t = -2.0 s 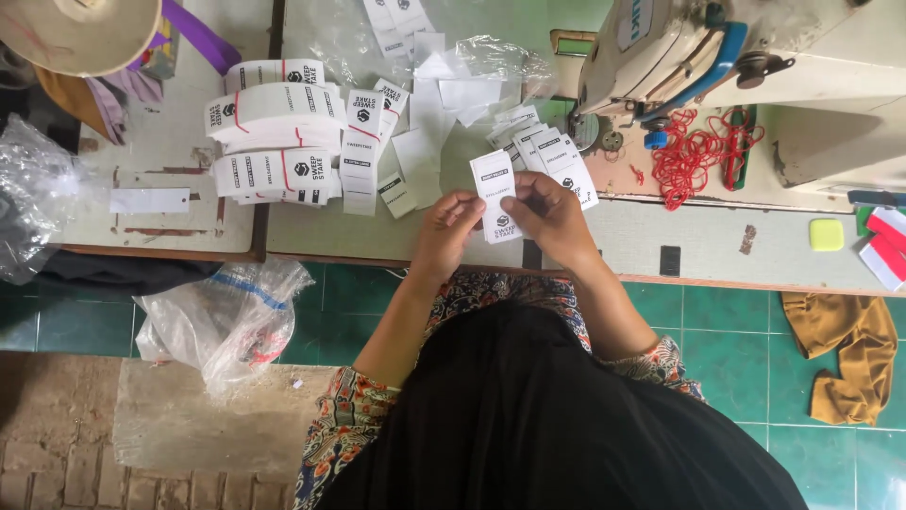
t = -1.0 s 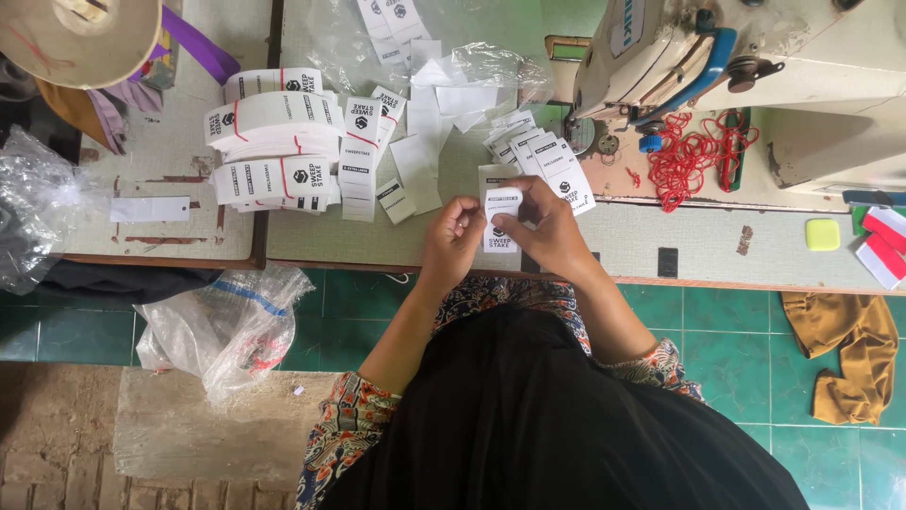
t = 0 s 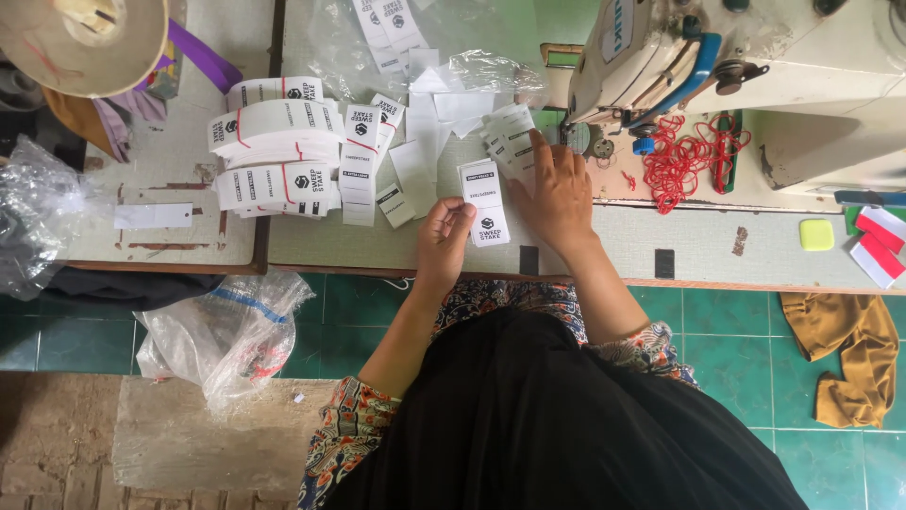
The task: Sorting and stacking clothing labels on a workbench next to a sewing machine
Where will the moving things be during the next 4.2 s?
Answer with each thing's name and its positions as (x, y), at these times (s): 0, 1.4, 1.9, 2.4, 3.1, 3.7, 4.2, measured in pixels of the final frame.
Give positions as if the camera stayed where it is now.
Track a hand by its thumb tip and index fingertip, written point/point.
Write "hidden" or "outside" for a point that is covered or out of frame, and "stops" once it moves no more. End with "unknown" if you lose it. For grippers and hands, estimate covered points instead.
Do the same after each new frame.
right hand: (516, 182)/(537, 133) (502, 207)/(504, 178) (508, 198)/(505, 196) (535, 177)/(529, 180) (496, 210)/(503, 176) (493, 212)/(501, 171) (496, 221)/(494, 203)

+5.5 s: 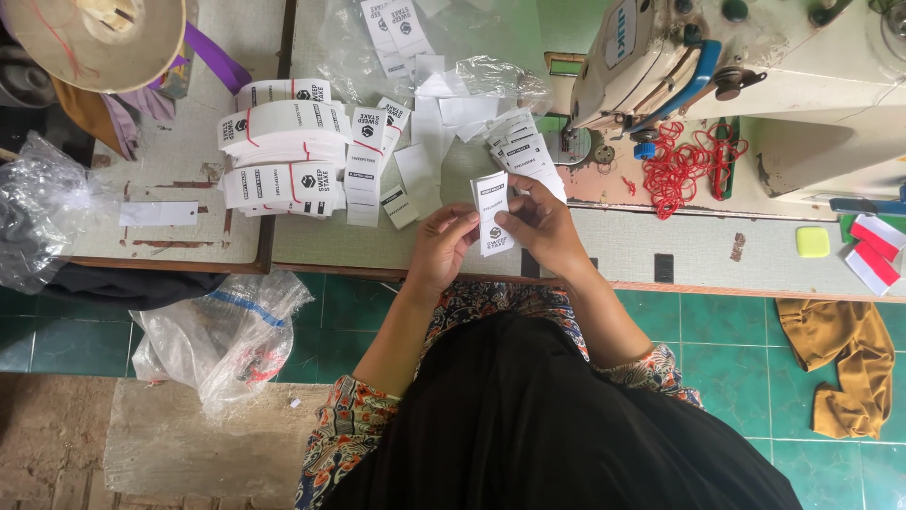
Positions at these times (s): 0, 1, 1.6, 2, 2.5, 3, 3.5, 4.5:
small bunch of white printed labels: (493, 214) (496, 221) (493, 214) (493, 210) (487, 194) (473, 225) (474, 208) (459, 196)
left hand: (482, 214)/(478, 213) (485, 216)/(484, 220) (476, 213)/(479, 217) (478, 214)/(482, 214) (480, 214)/(470, 181) (489, 243)/(471, 181) (452, 205)/(459, 178) (451, 206)/(458, 194)
right hand: (497, 219)/(500, 180) (503, 225)/(504, 174) (536, 190)/(531, 188) (529, 179)/(535, 160) (500, 211)/(498, 196) (487, 232)/(477, 195) (491, 226)/(515, 169) (487, 208)/(486, 183)

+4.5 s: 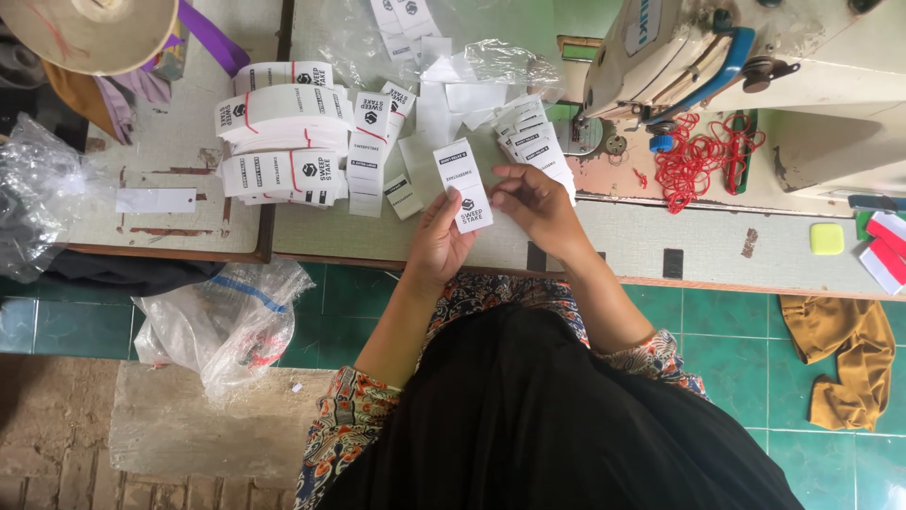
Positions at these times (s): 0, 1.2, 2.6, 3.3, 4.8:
right hand: (492, 199)/(492, 172) (481, 209)/(487, 204) (490, 206)/(486, 200) (490, 202)/(485, 197) (465, 234)/(472, 209)

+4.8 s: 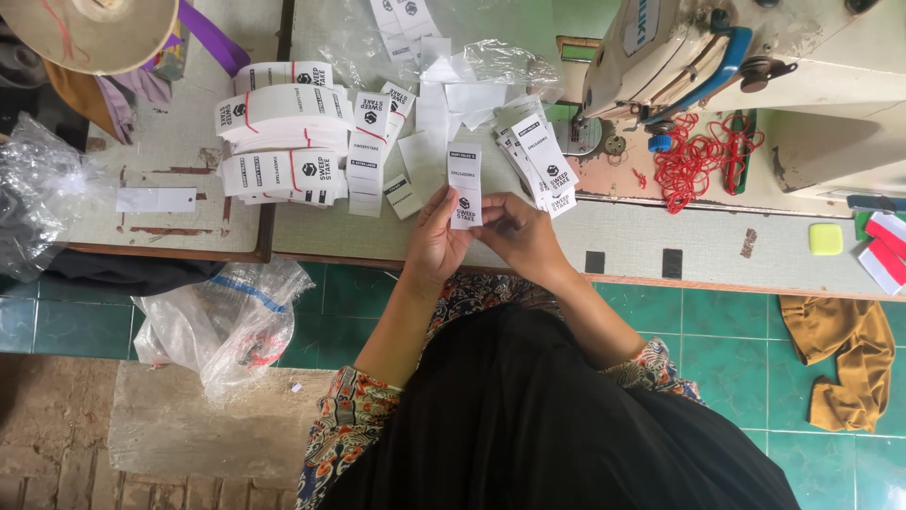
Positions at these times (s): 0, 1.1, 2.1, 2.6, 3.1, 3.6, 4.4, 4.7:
small bunch of white printed labels: (464, 186) (483, 185) hidden hidden hidden hidden hidden hidden
thick stack of white printed labels: (538, 156) (538, 156) (523, 146) (518, 139) (519, 168) (517, 210) (519, 198) (533, 205)
left hand: (452, 194)/(457, 178) (475, 203)/(466, 167) (479, 206)/(481, 180) (479, 206)/(481, 179) (489, 205)/(480, 171) (520, 222)/(491, 136) (497, 212)/(483, 148) (498, 224)/(513, 167)
right hand: (466, 233)/(472, 207) (496, 202)/(498, 190) (519, 165)/(552, 140) (516, 167)/(541, 134) (549, 192)/(531, 162) (549, 217)/(543, 190) (551, 213)/(548, 187) (553, 220)/(552, 187)

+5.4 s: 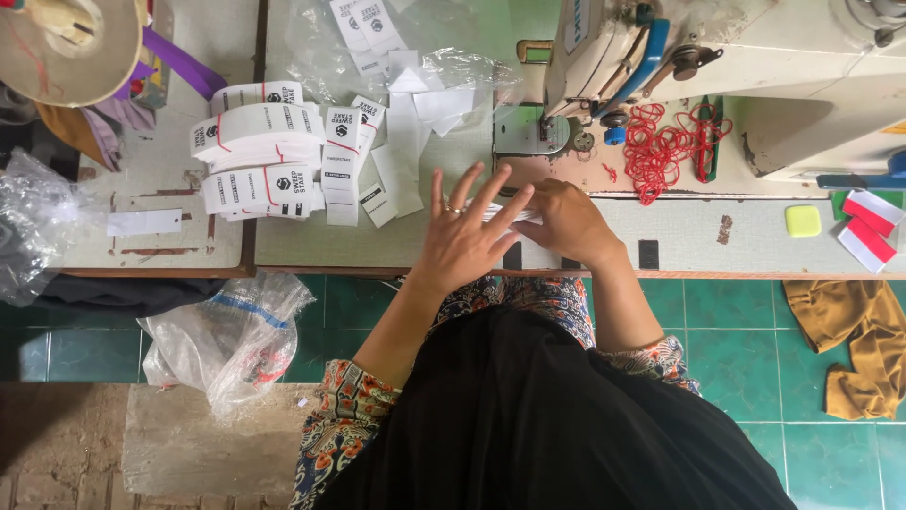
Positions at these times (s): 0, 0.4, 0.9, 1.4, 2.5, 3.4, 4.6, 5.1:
thick stack of white printed labels: (507, 214) (516, 210) (503, 204) (487, 207) (496, 216) (495, 213) (497, 214) (503, 217)
left hand: (516, 229)/(532, 189) (506, 221)/(506, 196) (494, 223)/(488, 189) (469, 222)/(470, 194) (484, 227)/(485, 178) (475, 227)/(479, 196) (475, 234)/(482, 213) (477, 232)/(484, 208)
right hand: (516, 225)/(517, 209) (521, 220)/(521, 197) (559, 203)/(555, 166) (496, 218)/(509, 162) (502, 225)/(501, 205) (523, 213)/(517, 186) (507, 218)/(499, 197) (517, 211)/(527, 172)

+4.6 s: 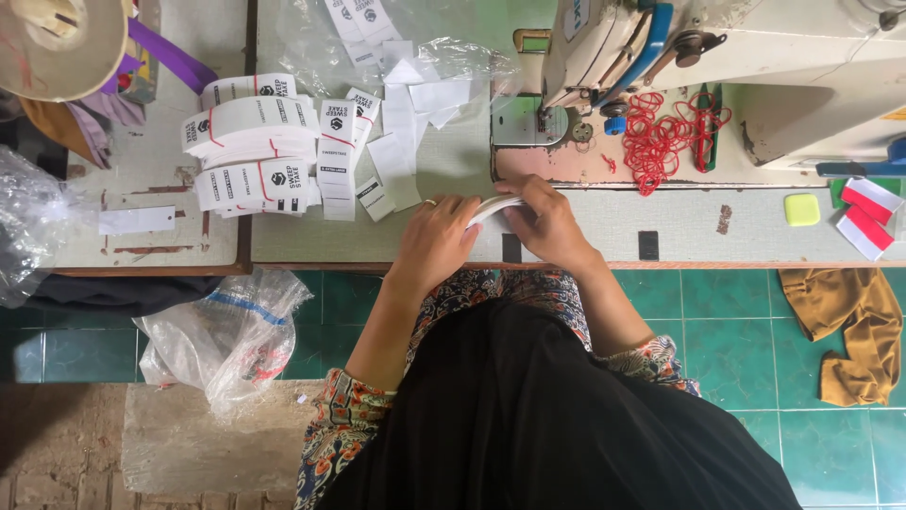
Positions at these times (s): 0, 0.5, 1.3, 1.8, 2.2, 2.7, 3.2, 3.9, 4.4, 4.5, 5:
left hand: (474, 227)/(480, 206) (476, 226)/(482, 201) (473, 227)/(478, 203) (464, 226)/(463, 199) (457, 231)/(462, 184) (465, 230)/(471, 182) (480, 220)/(475, 202) (481, 224)/(481, 204) (451, 222)/(450, 204) (453, 222)/(454, 192) (462, 226)/(469, 197)
right hand: (506, 211)/(498, 189) (517, 204)/(526, 163) (564, 175)/(548, 149) (502, 221)/(492, 172) (502, 218)/(499, 180) (500, 215)/(485, 190) (515, 216)/(503, 174) (519, 197)/(529, 151) (517, 202)/(504, 192) (514, 208)/(505, 197) (512, 212)/(499, 193)

